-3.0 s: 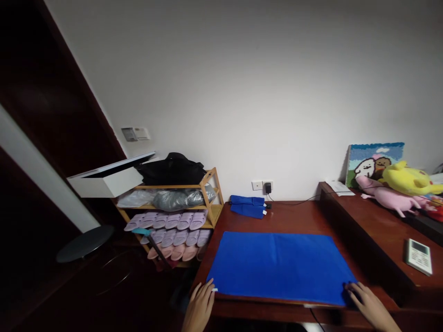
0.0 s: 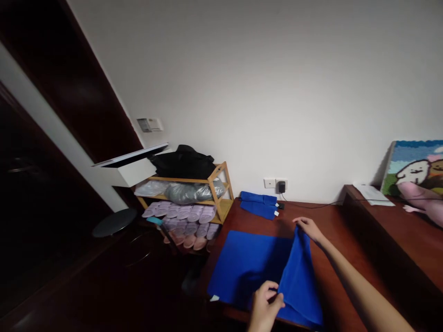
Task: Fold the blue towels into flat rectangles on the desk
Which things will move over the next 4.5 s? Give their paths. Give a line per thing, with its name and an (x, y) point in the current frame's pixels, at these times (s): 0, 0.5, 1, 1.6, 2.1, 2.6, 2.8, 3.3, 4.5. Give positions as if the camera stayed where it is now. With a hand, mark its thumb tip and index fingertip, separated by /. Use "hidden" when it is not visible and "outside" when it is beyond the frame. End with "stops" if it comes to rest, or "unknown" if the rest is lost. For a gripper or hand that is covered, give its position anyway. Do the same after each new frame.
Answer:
blue towel: (270, 275) (244, 276) (244, 275) (234, 271) (268, 307) (292, 313) (302, 310) (289, 301) (284, 279)
left hand: (284, 293)/(280, 293) (207, 299)/(210, 301) (208, 295)/(212, 293) (193, 278)/(204, 270) (207, 250)/(216, 246) (230, 264)/(238, 264) (226, 278)/(234, 273) (245, 236)/(246, 236) (272, 264)/(275, 253)
right hand: (297, 222)/(292, 222) (230, 232)/(227, 233) (229, 235)/(226, 235) (260, 226)/(260, 223) (327, 254)/(322, 243) (369, 297)/(359, 285) (397, 325)/(386, 308) (331, 252)/(328, 250) (302, 273)/(308, 261)

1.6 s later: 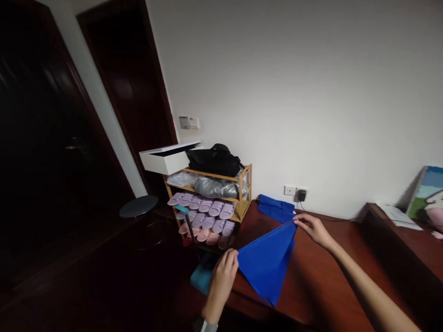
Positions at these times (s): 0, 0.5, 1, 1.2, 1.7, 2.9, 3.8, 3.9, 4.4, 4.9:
blue towel: (270, 258) (318, 284) (341, 292) (353, 289) (324, 293) (304, 281) (300, 278) (303, 277) (293, 269) (299, 276)
left hand: (233, 258)/(240, 253) (264, 229)/(268, 229) (284, 244)/(288, 246) (282, 253)/(288, 252) (279, 230)/(278, 230) (294, 264)/(296, 255) (288, 266)/(284, 253) (298, 262)/(297, 250) (321, 259)/(322, 249) (285, 246)/(284, 236)
right hand: (295, 222)/(293, 221) (373, 248)/(364, 241) (415, 289)/(401, 282) outside/(430, 301) (365, 255)/(360, 255) (322, 279)/(328, 269) (322, 259)/(324, 251) (322, 260)/(325, 251) (323, 263)/(322, 251) (322, 261)/(326, 252)

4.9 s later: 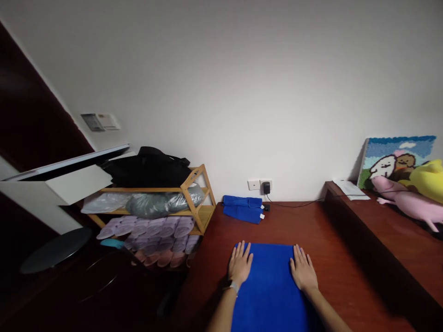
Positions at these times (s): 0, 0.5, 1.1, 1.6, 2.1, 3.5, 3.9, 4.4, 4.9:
left hand: (253, 255)/(251, 243) (246, 254)/(244, 242) (290, 263)/(288, 249) (247, 253)/(243, 242) (253, 252)/(250, 239) (251, 262)/(246, 248) (285, 279)/(281, 261) (242, 282)/(236, 266) (254, 280)/(247, 264)

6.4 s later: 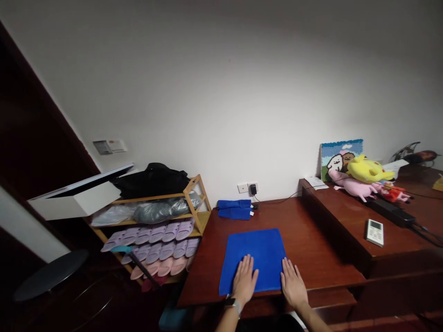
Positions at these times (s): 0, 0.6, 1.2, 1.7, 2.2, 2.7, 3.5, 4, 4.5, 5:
left hand: (257, 271)/(253, 258) (241, 277)/(236, 264) (232, 282)/(229, 266) (272, 254)/(270, 243) (234, 257)/(229, 248) unknown
right hand: (281, 274)/(282, 261) (282, 275)/(283, 262) (276, 254)/(278, 244) (276, 253)/(278, 243) (277, 254)/(279, 244) (272, 238)/(275, 230) (273, 237)/(275, 230) (272, 238)/(275, 230) (273, 240)/(276, 231) (278, 248)/(280, 238)

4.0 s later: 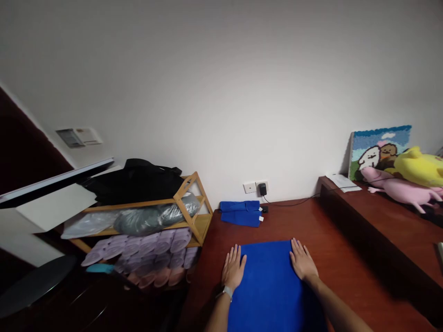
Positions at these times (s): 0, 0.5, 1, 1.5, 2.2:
left hand: (245, 256)/(240, 245) (217, 289)/(214, 275) stops
right hand: (290, 252)/(292, 240) (291, 254)/(293, 242) (299, 267)/(300, 253) (300, 281)/(301, 264) (292, 254)/(294, 242)

